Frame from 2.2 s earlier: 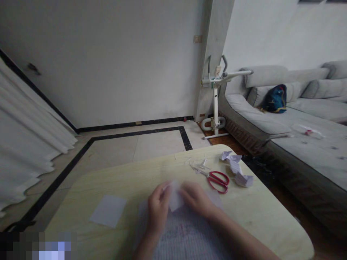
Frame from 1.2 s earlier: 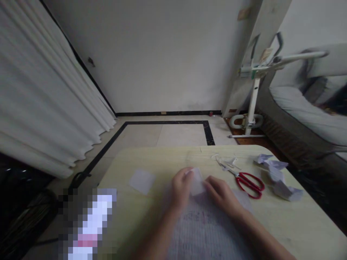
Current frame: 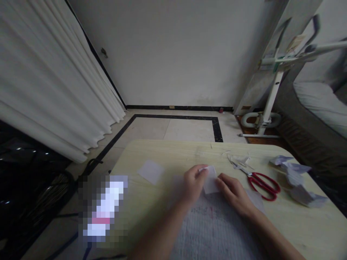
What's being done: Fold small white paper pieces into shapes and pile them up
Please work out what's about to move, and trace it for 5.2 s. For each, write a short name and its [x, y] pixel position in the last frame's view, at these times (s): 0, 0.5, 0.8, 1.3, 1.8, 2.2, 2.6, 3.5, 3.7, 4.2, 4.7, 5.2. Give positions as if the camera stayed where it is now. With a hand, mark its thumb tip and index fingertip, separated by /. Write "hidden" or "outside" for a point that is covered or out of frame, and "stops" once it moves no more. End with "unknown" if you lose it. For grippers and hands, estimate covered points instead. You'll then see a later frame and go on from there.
small folded white paper: [210, 181] [213, 183] [213, 187] [214, 188] [210, 180] [209, 177] [210, 170] [213, 183] [212, 183] [213, 183] [212, 183] [207, 175]
left hand: [207, 169]/[208, 167] [209, 174]/[206, 181] [210, 175]/[206, 184] [210, 176]/[208, 184] [207, 174]/[205, 180] [205, 172]/[202, 180] [206, 171]/[205, 179] [209, 175]/[207, 182] [209, 175]/[207, 181] [209, 175]/[207, 182] [208, 174]/[204, 183] [204, 171]/[202, 178]
right hand: [216, 180]/[222, 191] [217, 177]/[222, 189] [219, 175]/[223, 188] [219, 177]/[225, 188] [216, 177]/[219, 186] [216, 177]/[217, 185] [218, 175]/[221, 185] [218, 174]/[223, 187] [218, 175]/[223, 187] [218, 175]/[223, 185] [219, 176]/[223, 186] [213, 178]/[218, 188]

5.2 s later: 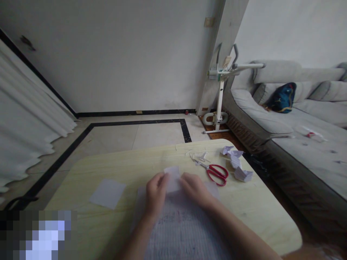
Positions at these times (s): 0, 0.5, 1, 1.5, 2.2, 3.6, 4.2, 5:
small folded white paper: [173, 178] [171, 177] [177, 183] [176, 182] [179, 177] [174, 179] [177, 178] [183, 185]
left hand: [170, 175]/[169, 182] [167, 173]/[166, 183] [174, 178]/[172, 186] [173, 177]/[174, 181] [176, 182]/[178, 183] [171, 174]/[174, 175] [176, 176]/[176, 171] [181, 181]/[180, 171]
right hand: [179, 179]/[184, 188] [179, 181]/[183, 189] [181, 177]/[186, 185] [180, 177]/[184, 183] [176, 190]/[178, 191] [180, 186]/[174, 179] [186, 182]/[178, 177] [181, 175]/[181, 179]

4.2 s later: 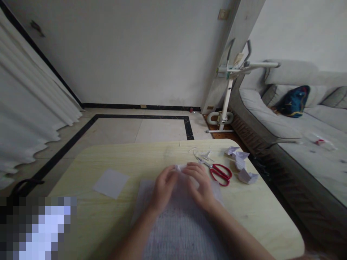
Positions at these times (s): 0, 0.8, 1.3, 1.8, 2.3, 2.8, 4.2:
small folded white paper: [180, 175] [185, 182] stops
left hand: [179, 173]/[179, 168] [184, 178]/[183, 168] [181, 176]/[181, 173] [181, 176]/[182, 177] stops
right hand: [188, 179]/[181, 173] [184, 172]/[183, 176] [184, 171]/[183, 176] [185, 170]/[184, 176] [185, 170]/[184, 176] [185, 170]/[186, 176] [186, 171]/[188, 176]

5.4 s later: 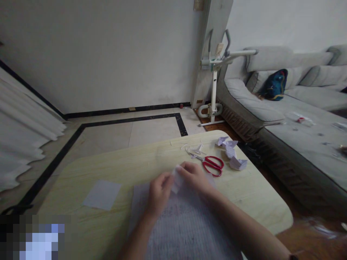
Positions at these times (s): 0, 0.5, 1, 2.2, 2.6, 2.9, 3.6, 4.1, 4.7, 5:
small folded white paper: [177, 180] [174, 188] [175, 186] [169, 182] [173, 176] [170, 172] [167, 174] [174, 177] [179, 186] [178, 182]
left hand: [175, 176]/[176, 178] [171, 174]/[172, 178] [169, 173]/[172, 175] [161, 169]/[163, 175] [169, 172]/[170, 178] [166, 171]/[166, 176] [161, 168]/[163, 173] [170, 172]/[173, 174] [176, 177]/[180, 179] [174, 176]/[176, 181]
right hand: [177, 167]/[180, 175] [173, 178]/[177, 184] [173, 179]/[181, 184] [172, 180]/[176, 186] [175, 175]/[173, 179] [176, 173]/[180, 180] [178, 172]/[182, 179] [179, 175]/[175, 167] [178, 171]/[178, 174] [179, 167]/[180, 170]

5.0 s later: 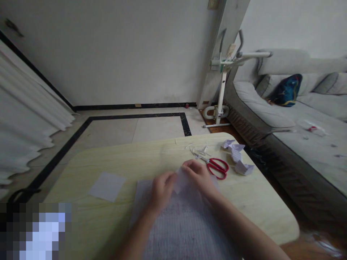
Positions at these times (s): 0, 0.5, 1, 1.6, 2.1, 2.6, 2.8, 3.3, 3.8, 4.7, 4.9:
small folded white paper: [181, 181] [179, 173] [179, 175] [179, 180] [181, 182] [180, 185] [182, 187] [180, 182] [178, 179] [183, 180] [178, 177]
left hand: [177, 174]/[179, 180] [179, 174]/[177, 168] [175, 171]/[174, 167] [175, 173]/[176, 168] [174, 176]/[174, 175] [178, 174]/[174, 169] [177, 174]/[175, 175] [175, 171]/[174, 172] [172, 169]/[174, 170] [177, 173]/[179, 173] [174, 170]/[174, 171]
right hand: [183, 167]/[183, 170] [181, 168]/[182, 172] [184, 166]/[186, 169] [184, 167]/[185, 169] [184, 166]/[186, 168] [183, 168]/[182, 171] [185, 167]/[185, 169] [184, 171]/[184, 175] [180, 174]/[179, 173] [184, 167]/[185, 172] [182, 169]/[182, 173]

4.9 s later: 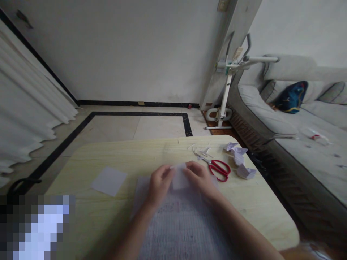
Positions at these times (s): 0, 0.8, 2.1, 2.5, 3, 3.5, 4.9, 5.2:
left hand: [176, 169]/[176, 170] [169, 166]/[178, 175] [176, 171]/[177, 170] [175, 171]/[176, 173] [177, 171]/[178, 174] [177, 172]/[178, 174] [178, 173]/[179, 176] [177, 174]/[179, 177]
right hand: [184, 169]/[184, 172] [186, 172]/[188, 173] [182, 171]/[181, 174] [182, 171]/[180, 174] [182, 172]/[181, 175] [183, 171]/[180, 176] [184, 173]/[184, 179] [183, 175]/[183, 180]

